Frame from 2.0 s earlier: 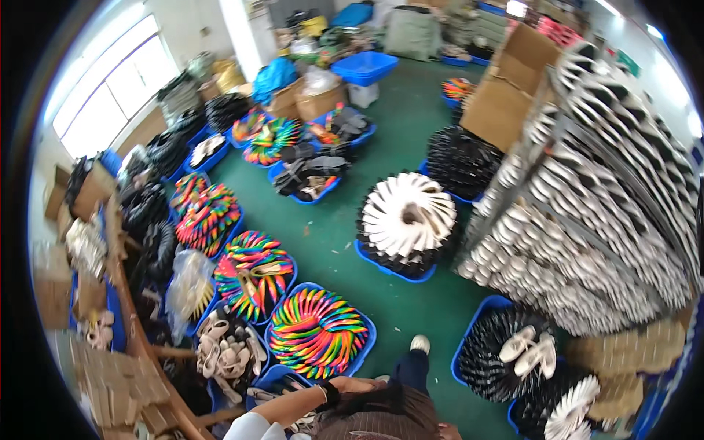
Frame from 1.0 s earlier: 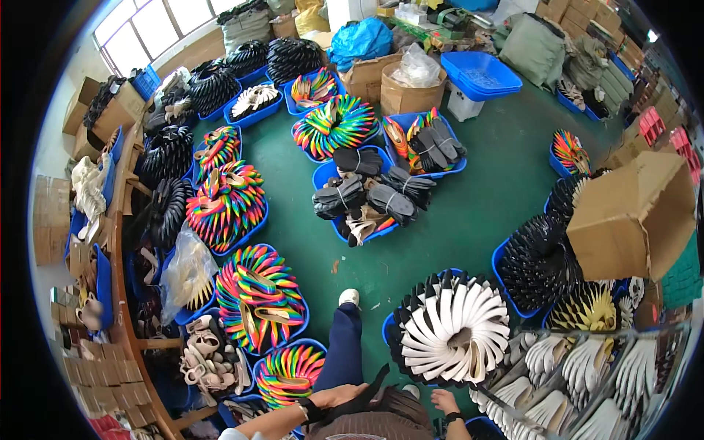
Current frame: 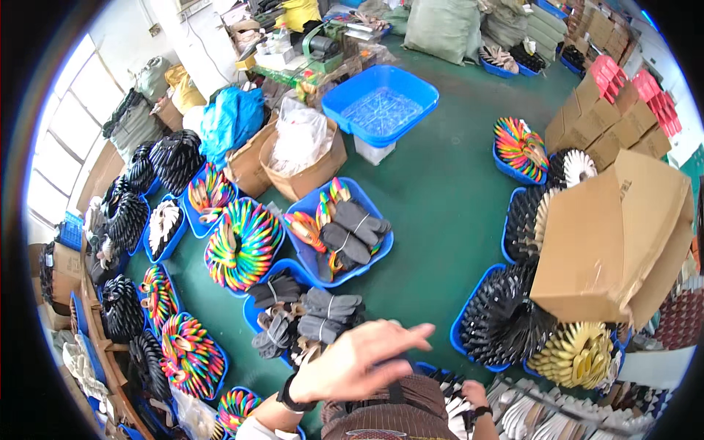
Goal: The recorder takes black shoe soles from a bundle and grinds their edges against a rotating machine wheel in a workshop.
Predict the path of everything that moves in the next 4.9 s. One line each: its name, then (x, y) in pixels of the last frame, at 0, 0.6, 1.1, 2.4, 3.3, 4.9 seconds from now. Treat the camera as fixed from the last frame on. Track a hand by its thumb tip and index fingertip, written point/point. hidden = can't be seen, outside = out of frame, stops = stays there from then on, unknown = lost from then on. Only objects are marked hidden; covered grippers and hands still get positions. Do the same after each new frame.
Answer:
stack of black quilted soles: hidden (464, 1) (464, 1) hidden hidden (323, 11)
banded bundle of black soles: hidden (469, 1) (469, 1) hidden hidden (312, 0)
left hand: (409, 367)/(431, 327) outside outside (429, 40)/(426, 47) (351, 25)/(343, 34) (332, 11)/(327, 19)
right hand: (459, 395)/(457, 391) (494, 262)/(493, 261) (535, 157)/(537, 156) (357, 65)/(353, 67) (334, 26)/(333, 31) (326, 8)/(310, 10)

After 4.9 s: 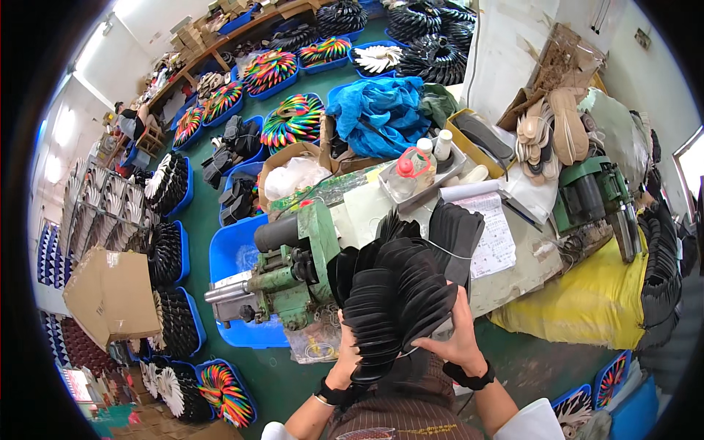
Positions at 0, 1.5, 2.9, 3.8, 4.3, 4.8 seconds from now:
stack of black quilted soles: (372, 313) (330, 359) (370, 317) (468, 285) (229, 363) (187, 356)
banded bundle of black soles: (420, 297) (396, 345) (441, 319) (409, 271) stops
left hand: (366, 339)/(377, 318) (368, 373)/(373, 361) (387, 356)/(378, 323) (452, 375)/(419, 308) (296, 395)/(285, 365) (234, 382)/(232, 361)
right hand: (413, 340)/(437, 287) (400, 383)/(412, 344) (449, 338)/(458, 292) (440, 314)/(504, 282) (261, 384)/(248, 363) (223, 374)/(231, 356)

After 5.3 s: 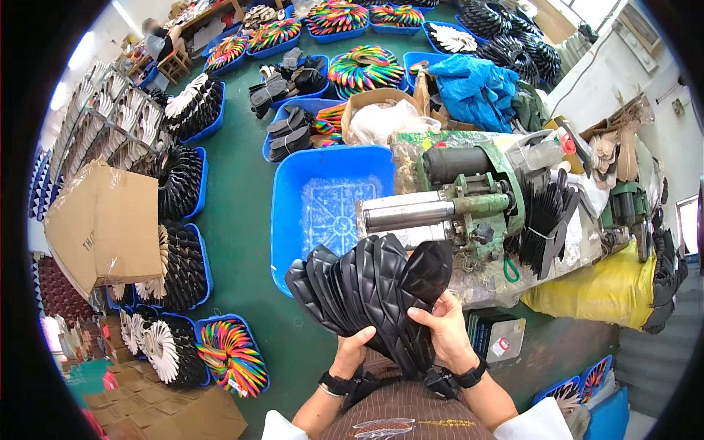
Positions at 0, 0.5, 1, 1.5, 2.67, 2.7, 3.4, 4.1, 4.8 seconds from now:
stack of black quilted soles: (368, 295) (356, 288) (295, 286) (296, 299) (332, 309) (335, 308) (326, 307) (345, 307) (361, 302)
black quilted sole: (429, 280) (447, 290) (424, 288) (354, 209) stops
black quilted sole: hidden (419, 284) (433, 301) (425, 284) (369, 170) (369, 170) (369, 170) hidden hidden
black quilted sole: hidden hidden hidden hidden hidden hidden (418, 283) (428, 262) (408, 195)
left hand: (370, 328)/(363, 300) (369, 314)/(362, 298) (307, 302)/(298, 287) (302, 314)/(294, 297) (344, 333)/(342, 315) (345, 333)/(343, 315) (330, 332)/(338, 306) (362, 328)/(358, 308) (380, 324)/(377, 303)
right hand: (411, 313)/(418, 283) (417, 306)/(426, 286) (425, 299)/(427, 291) (430, 283)/(433, 273) (364, 323)/(369, 295) (368, 324)/(371, 292) (412, 295)/(413, 281) (426, 255)/(427, 252) (384, 322)/(390, 304)

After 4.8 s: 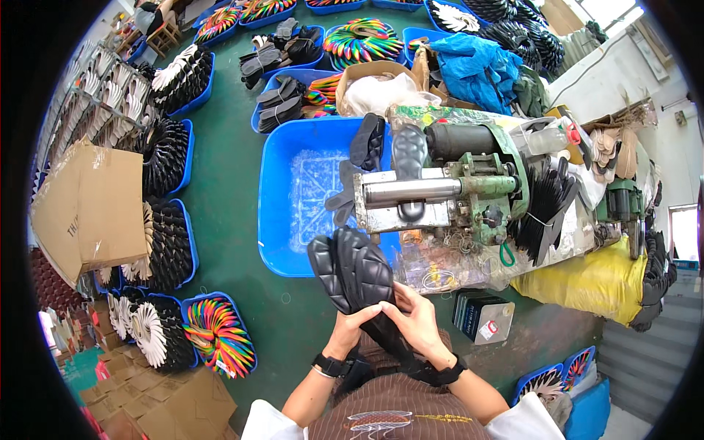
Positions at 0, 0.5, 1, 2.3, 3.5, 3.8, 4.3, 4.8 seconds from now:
stack of black quilted soles: (357, 284) (354, 291) (360, 288) (369, 273) hidden hidden hidden hidden
banded bundle of black soles: (547, 211) (547, 211) (547, 211) (547, 211) (547, 211) (547, 211) (551, 212) (592, 264)
black quilted sole: (372, 280) (427, 227) hidden hidden hidden hidden hidden hidden
black quilted sole: hidden (365, 288) (411, 200) hidden hidden hidden hidden hidden
black quilted sole: hidden hidden hidden hidden (374, 284) (385, 205) hidden hidden
left hand: (378, 308)/(374, 285) (368, 311)/(364, 289) (377, 310)/(372, 286) (380, 295)/(375, 274) (363, 278)/(369, 270) (356, 273)/(353, 260) (421, 282)/(412, 274) (539, 230)/(560, 255)
right hand: (381, 306)/(387, 286) (428, 233)/(430, 229) (401, 262)/(403, 257) (390, 284)/(401, 290) (376, 288)/(382, 293) (397, 264)/(396, 266) (530, 220)/(551, 214) (575, 289)/(584, 282)

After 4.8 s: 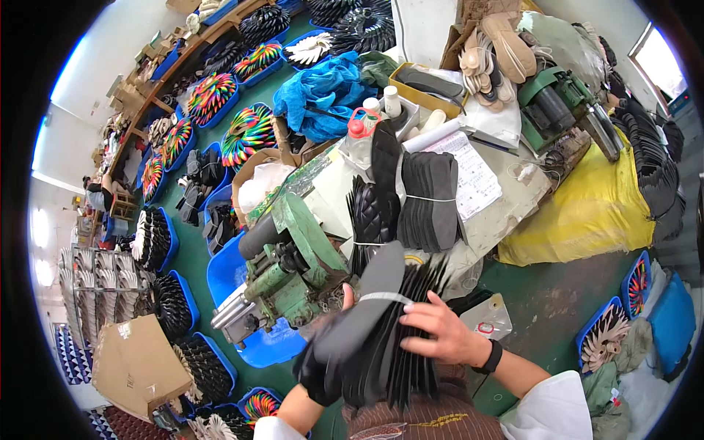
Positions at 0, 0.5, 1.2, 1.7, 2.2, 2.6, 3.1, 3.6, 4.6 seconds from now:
banded bundle of black soles: (380, 328) (376, 331) (339, 331) (336, 330) (289, 364) (233, 397) (223, 412) (226, 416) (248, 409)
black quilted sole: hidden hidden (395, 342) (441, 279) (321, 310) (262, 373) (237, 337) (194, 324) (194, 324)
left hand: (344, 288)/(396, 297) (346, 334)/(353, 300) (394, 357)/(367, 326) (385, 357)/(356, 329) (328, 382)/(301, 354) (258, 407)/(248, 390) (239, 411)/(240, 397) (226, 405)/(239, 385) (259, 406)/(257, 380)
right hand: (417, 342)/(405, 341) (426, 329)/(422, 288) (390, 361)/(391, 319) (454, 270)/(461, 251) (360, 346)/(368, 311) (289, 373)/(281, 358) (250, 333)/(255, 336) (250, 415)/(243, 399) outside

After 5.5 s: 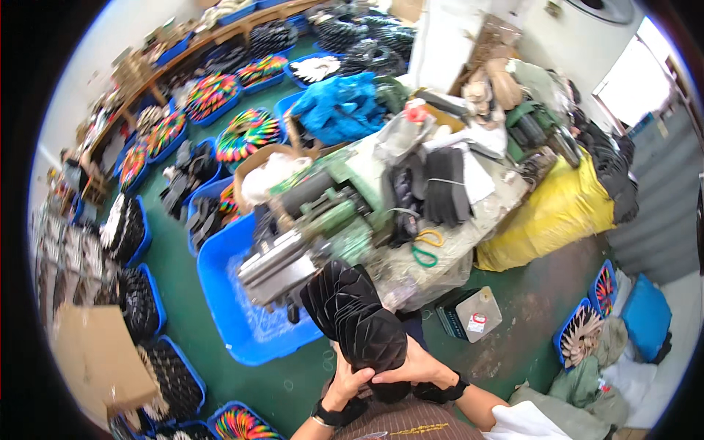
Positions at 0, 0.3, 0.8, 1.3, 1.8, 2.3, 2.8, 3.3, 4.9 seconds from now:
banded bundle of black soles: (357, 319) (466, 234) (488, 170) stops
stack of black quilted soles: (399, 207) (399, 207) (399, 207) (399, 207) (393, 201) (403, 207) (371, 244) (337, 296) (227, 353)
small bundle of black quilted soles: (410, 207) (410, 207) (410, 207) (410, 207) (417, 210) (444, 193) (453, 186) (409, 209) (409, 209)
left hand: (371, 371)/(347, 328) (467, 288)/(431, 244) (568, 143)/(580, 148) (469, 178)/(446, 166) (415, 207)/(388, 205) (448, 229)/(430, 222) (421, 254)/(393, 244) (378, 288)/(350, 287) (228, 376)/(246, 351)
right hand: (374, 382)/(380, 310) (461, 283)/(469, 244) (480, 195)/(495, 169) (470, 209)/(471, 194) (436, 218)/(430, 216) (454, 218)/(443, 202) (458, 216)/(449, 204) (422, 208)/(422, 194) (313, 297)/(316, 288)

